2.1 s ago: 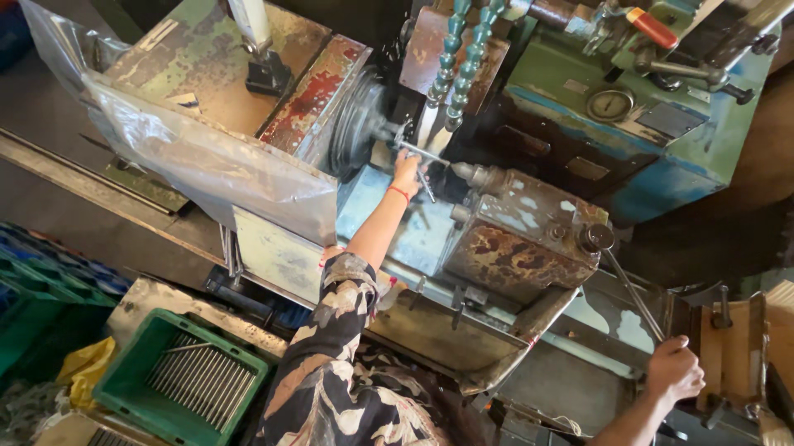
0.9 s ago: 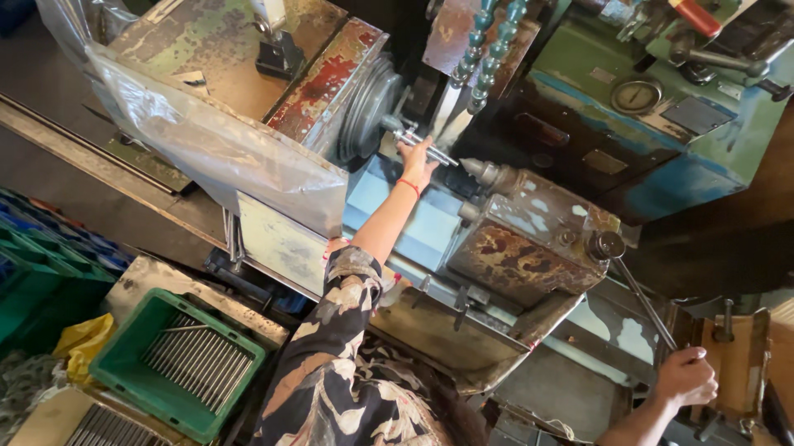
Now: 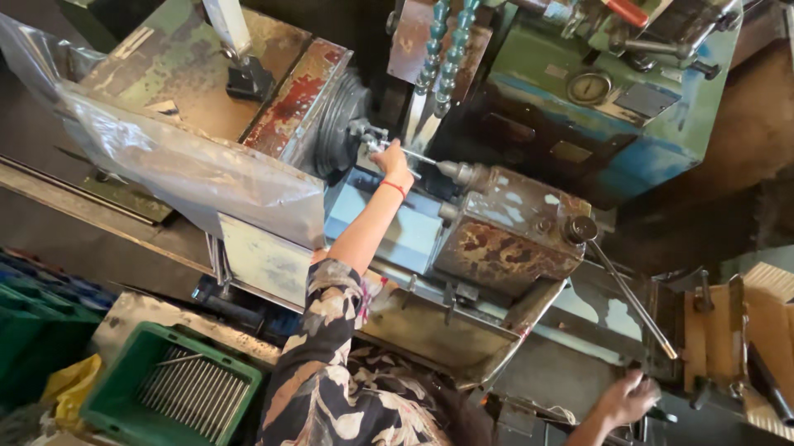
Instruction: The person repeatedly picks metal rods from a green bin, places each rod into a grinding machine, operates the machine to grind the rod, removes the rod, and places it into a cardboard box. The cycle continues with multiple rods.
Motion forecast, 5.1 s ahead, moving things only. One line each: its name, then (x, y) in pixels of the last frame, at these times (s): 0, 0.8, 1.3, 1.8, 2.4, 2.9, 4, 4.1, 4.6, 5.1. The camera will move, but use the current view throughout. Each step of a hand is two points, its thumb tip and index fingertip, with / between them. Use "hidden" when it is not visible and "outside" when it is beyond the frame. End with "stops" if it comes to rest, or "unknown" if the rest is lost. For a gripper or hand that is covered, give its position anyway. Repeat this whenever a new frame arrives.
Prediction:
steel rod: (397, 164) (280, 289) (215, 351) (185, 399) (162, 374) (231, 381) hidden hidden hidden hidden
metal ring clamp with handle: (373, 145) (283, 283) (220, 345) (190, 390) (159, 373) (239, 295) (290, 382) (293, 389) (296, 427) (299, 400)
left hand: (401, 119)/(386, 121) (301, 278)/(292, 290) (231, 330)/(230, 355) (198, 369)/(192, 397) (170, 346)/(182, 360) (240, 372)/(234, 366) outside outside outside (258, 391)/(274, 384)
right hand: (649, 364)/(660, 375) (545, 375)/(529, 386) (260, 338)/(255, 352) (224, 361)/(217, 370) (175, 369)/(179, 357) (271, 297)/(273, 291) (317, 388)/(320, 378) (321, 398)/(323, 387) (322, 441)/(326, 428) (323, 413)/(325, 399)

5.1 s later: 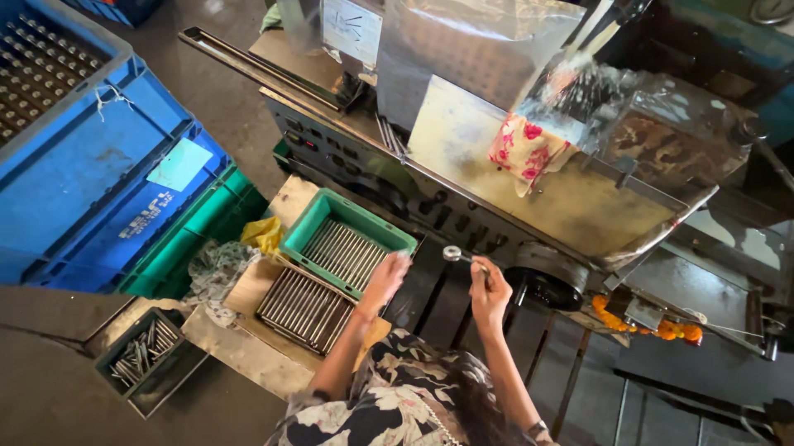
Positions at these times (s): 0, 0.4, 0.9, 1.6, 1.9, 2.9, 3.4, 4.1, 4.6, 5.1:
steel rod: hidden (481, 265) (524, 285) (564, 301) (564, 309) (500, 318) (372, 293) (474, 204) (554, 110) (542, 113)
metal ring clamp with handle: (455, 254) (495, 248) (529, 280) (564, 292) (560, 292) (522, 281) (360, 273) (493, 178) hidden hidden
long metal tailstock lever: (777, 167) (777, 167) (777, 167) (777, 167) (777, 167) (777, 167) (777, 167) (777, 167) (769, 195) (767, 200)
black handwheel: (543, 289) (543, 289) (543, 289) (543, 289) (543, 289) (543, 289) (544, 288) (563, 271) hidden hidden
left hand: (407, 256)/(414, 258) (490, 258)/(494, 241) (541, 297)/(536, 279) (594, 308)/(582, 304) (582, 306)/(571, 303) (531, 279)/(526, 282) (354, 257)/(356, 279) (501, 168)/(494, 174) (573, 68)/(560, 73) (557, 65)/(555, 66)
right hand: (476, 266)/(475, 259) (515, 268)/(515, 260) (555, 283)/(542, 300) (583, 315)/(580, 303) (583, 324)/(568, 318) (535, 305)/(553, 317) (531, 303)/(538, 321) (793, 238)/(782, 243) outside outside

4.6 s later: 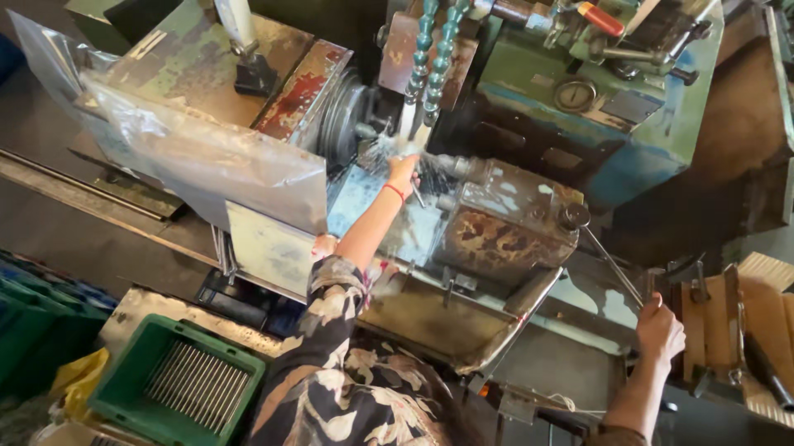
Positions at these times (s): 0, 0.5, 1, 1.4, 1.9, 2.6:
steel rod: (413, 188) (403, 190) (405, 179) (417, 177) (414, 166) (409, 154)
metal ring clamp with handle: hidden hidden hidden (408, 152) (394, 150) (387, 145)
left hand: (422, 146)/(412, 151) (409, 142)/(407, 143) (404, 147)/(399, 140) (418, 135)/(413, 132) (417, 146)/(402, 141) (403, 137)/(385, 133)
right hand: (655, 285)/(652, 309) (664, 300)/(653, 321) (656, 310)/(646, 329) (670, 303)/(661, 316) (676, 305)/(661, 317) (656, 301)/(657, 319)

